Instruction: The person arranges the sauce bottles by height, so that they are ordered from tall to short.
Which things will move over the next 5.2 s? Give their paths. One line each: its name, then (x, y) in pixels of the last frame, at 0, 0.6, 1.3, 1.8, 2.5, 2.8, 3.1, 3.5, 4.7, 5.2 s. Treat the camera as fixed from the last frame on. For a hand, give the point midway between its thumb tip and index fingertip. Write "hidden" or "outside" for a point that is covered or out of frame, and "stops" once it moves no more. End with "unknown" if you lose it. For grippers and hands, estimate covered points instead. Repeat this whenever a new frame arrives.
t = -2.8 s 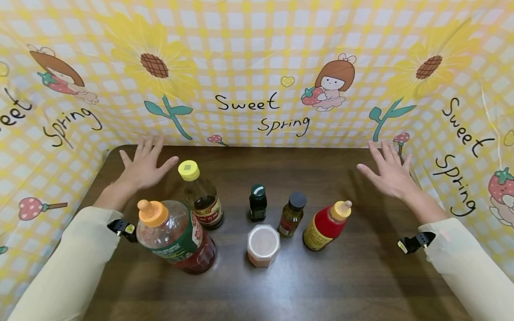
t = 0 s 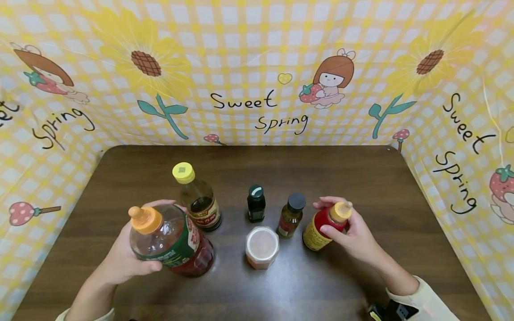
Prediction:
large chili sauce bottle with green label and orange cap: (173, 243) (167, 243) (138, 206) (144, 176) (150, 141) (158, 135) (162, 130) (168, 126) stops
left hand: (163, 227) (154, 227) (120, 186) unknown

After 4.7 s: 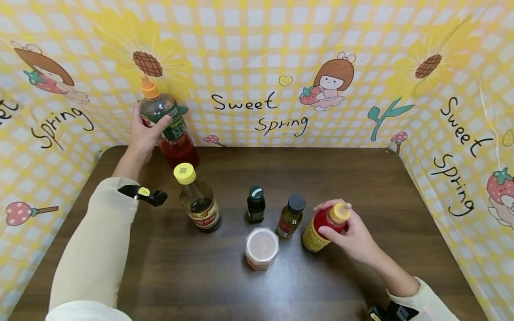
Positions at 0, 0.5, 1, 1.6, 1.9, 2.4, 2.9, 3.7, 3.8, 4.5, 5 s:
dark soy sauce bottle with yellow cap: (199, 201) (199, 201) (199, 201) (199, 201) (199, 201) (199, 201) (198, 199) (198, 199) (198, 199) (201, 196) (204, 174)
left hand: (154, 108) (130, 114) (124, 134) (129, 157) (147, 166) (176, 177) (197, 185) (203, 191) (203, 191) (204, 187) (207, 162)

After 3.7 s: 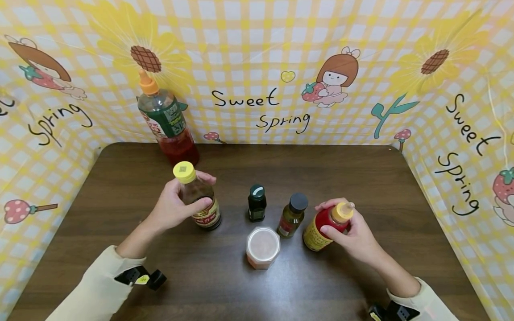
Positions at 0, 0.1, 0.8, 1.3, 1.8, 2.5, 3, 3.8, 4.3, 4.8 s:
dark soy sauce bottle with yellow cap: (198, 198) (198, 198) (201, 194) (204, 172) (213, 150) (220, 137) stops
red squeeze bottle with yellow label: (326, 227) (326, 227) (326, 227) (326, 227) (326, 227) (326, 227) (326, 227) (327, 221) (327, 186) (317, 155)
left hand: (203, 190) (203, 190) (204, 186) (207, 161) (215, 137) (221, 123) stops
right hand: (312, 217) (312, 217) (312, 217) (312, 217) (312, 217) (313, 217) (312, 217) (312, 209) (312, 173) (300, 139)

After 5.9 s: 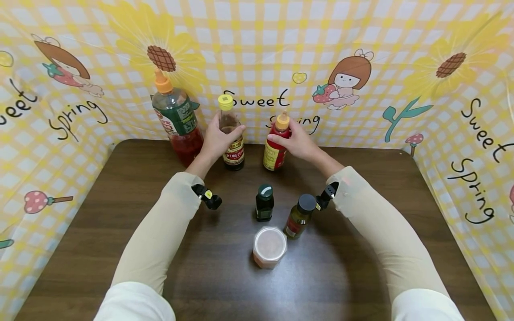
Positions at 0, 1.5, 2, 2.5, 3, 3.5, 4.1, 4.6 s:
right hand: (262, 129) (256, 129) (264, 126) (282, 134) (296, 157) (298, 194) (285, 213) (280, 217)

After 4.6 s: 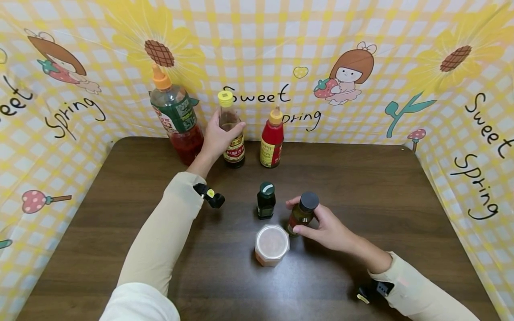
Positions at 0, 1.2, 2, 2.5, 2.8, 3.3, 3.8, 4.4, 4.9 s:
olive oil bottle with black cap and red label: (303, 214) (302, 214) (307, 206) (311, 190) (316, 180) (316, 163) (312, 148) (311, 141) (308, 141)
right hand: (282, 215) (282, 213) (288, 202) (293, 185) (298, 173) (299, 156) (295, 140) (295, 132) (293, 133)

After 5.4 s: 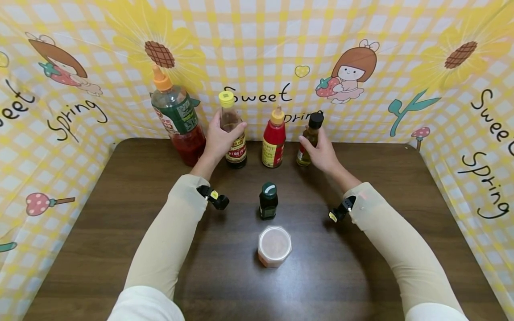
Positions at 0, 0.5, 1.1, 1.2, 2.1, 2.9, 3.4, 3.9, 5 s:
small dark green bottle: (268, 201) (268, 201) (268, 201) (268, 201) (268, 201) (268, 201) (269, 200) (269, 200) (280, 194)
right hand: (294, 131) (295, 132) (303, 134) (305, 136) (276, 171) (250, 196) (248, 196) (250, 200) (262, 192)

